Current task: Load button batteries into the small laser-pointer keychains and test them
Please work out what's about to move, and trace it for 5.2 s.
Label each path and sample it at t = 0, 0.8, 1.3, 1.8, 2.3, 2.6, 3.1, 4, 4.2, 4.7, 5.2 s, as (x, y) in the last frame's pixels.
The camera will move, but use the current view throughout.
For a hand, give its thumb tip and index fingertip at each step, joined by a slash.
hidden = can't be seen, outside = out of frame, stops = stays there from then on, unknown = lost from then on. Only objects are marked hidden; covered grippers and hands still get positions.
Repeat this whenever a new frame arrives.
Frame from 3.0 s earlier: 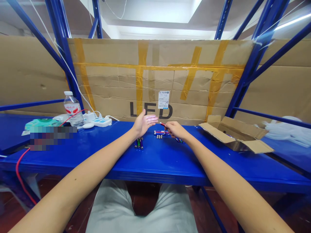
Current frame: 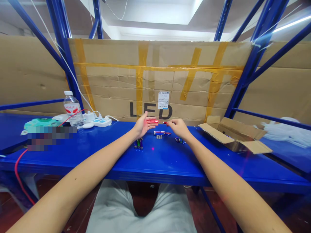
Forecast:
red laser pointer keychain: (167, 123) (163, 128) (162, 128) (166, 122) (166, 121) (166, 123) (165, 125) (164, 124) (162, 125) stops
left hand: (147, 110)/(157, 117) (146, 111)/(157, 118) (145, 110)/(157, 117) (145, 110)/(157, 118) (145, 110)/(157, 118) (146, 110)/(157, 118) (146, 110)/(157, 118) (155, 117)/(158, 119) (160, 127)/(160, 125) (159, 125)/(158, 127) (158, 123)/(157, 126)
right hand: (167, 122)/(168, 128) (163, 127)/(166, 133) (162, 126)/(167, 132) (166, 122)/(168, 128) (168, 121)/(168, 126) (167, 122)/(168, 128) (166, 124)/(168, 130) (165, 123)/(164, 129) (163, 126)/(159, 127) (168, 127)/(167, 125) (166, 130)/(163, 128)

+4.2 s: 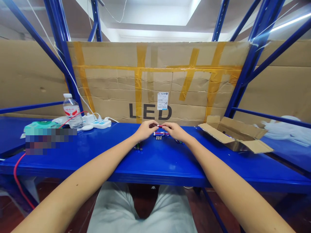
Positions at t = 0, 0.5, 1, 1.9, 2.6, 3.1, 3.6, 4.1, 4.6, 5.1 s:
red laser pointer keychain: (161, 126) (162, 126) (162, 128) (159, 131) stops
purple laser pointer body: (140, 146) (140, 146) (140, 146) (140, 146) (140, 146) (140, 146) (140, 146) (141, 144) (157, 135) (171, 127)
left hand: (159, 128)/(160, 126) (158, 126)/(158, 128) (157, 124)/(157, 127) (156, 129)/(154, 131) (156, 130)/(158, 131) (156, 129)/(157, 132) (143, 133)/(145, 134) (141, 138)/(144, 140) (145, 140)/(149, 140) (155, 138)/(156, 138)
right hand: (162, 126)/(159, 128) (167, 127)/(167, 126) (165, 130)/(163, 129) (164, 130)/(163, 132) (164, 129)/(162, 133) (162, 128)/(164, 133) (152, 135)/(149, 139) (146, 145)/(139, 147) (152, 151)/(150, 151) (172, 130)/(170, 127)

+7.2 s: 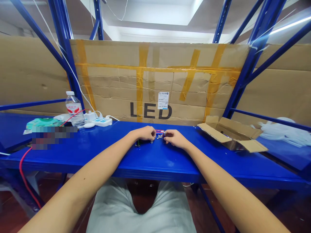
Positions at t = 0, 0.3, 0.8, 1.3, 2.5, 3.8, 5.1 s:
left hand: (152, 139)/(153, 140) (162, 131)/(164, 131) (158, 132)/(159, 133) (156, 139)/(155, 138) (164, 134)/(168, 135) (150, 139)/(152, 140) (152, 138)/(152, 140)

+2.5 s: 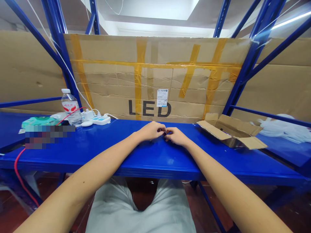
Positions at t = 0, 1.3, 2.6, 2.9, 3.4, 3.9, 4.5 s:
purple laser pointer body: (165, 133) (165, 134) (164, 134) (163, 133) (163, 132) (161, 128) (163, 130)
left hand: (163, 132)/(167, 133) (149, 137)/(151, 138) (151, 136)/(151, 138) (150, 138)/(151, 140) (160, 129)/(161, 130) stops
right hand: (166, 137)/(164, 136) (167, 139)/(161, 137) (163, 136)/(162, 135) (163, 136)/(162, 136) (165, 136)/(160, 135) (162, 131)/(158, 128) (162, 131)/(164, 129)

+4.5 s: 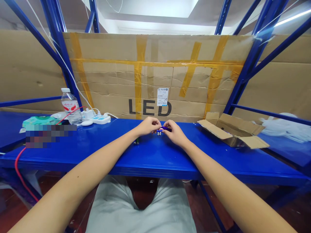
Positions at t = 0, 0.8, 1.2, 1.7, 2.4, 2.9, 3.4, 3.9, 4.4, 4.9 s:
purple laser pointer body: (163, 129) (165, 129) (165, 129) (166, 129) (166, 130) (168, 128) (166, 128) (148, 112) (150, 115) (161, 126)
end cap with keychain clasp: hidden hidden hidden hidden hidden hidden hidden (176, 135) (169, 130) (169, 129)
left hand: (161, 127)/(160, 129) (163, 129)/(162, 130) (163, 128)/(162, 130) (163, 129)/(162, 131) (163, 129)/(163, 131) (169, 136)/(170, 123) (168, 134)/(168, 126) (145, 107)/(153, 112) (152, 118)/(154, 114) (164, 125)/(165, 128)
right hand: (162, 130)/(164, 128) (164, 132)/(166, 128) (165, 129)/(165, 131) (164, 131)/(166, 130) (165, 130)/(166, 135) (166, 123)/(168, 126) (165, 123)/(166, 126) (176, 135)/(177, 135) (169, 130)/(170, 132) (167, 125)/(170, 127)

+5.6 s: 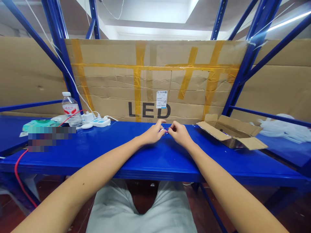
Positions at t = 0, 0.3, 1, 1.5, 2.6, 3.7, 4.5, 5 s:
left hand: (165, 130)/(168, 123) (166, 133)/(168, 123) (164, 135)/(166, 130) (164, 133)/(162, 129) (154, 115)/(160, 117) (149, 111)/(157, 118) stops
right hand: (170, 129)/(172, 131) (168, 131)/(170, 133) (166, 132)/(166, 135) (169, 129)/(170, 132) stops

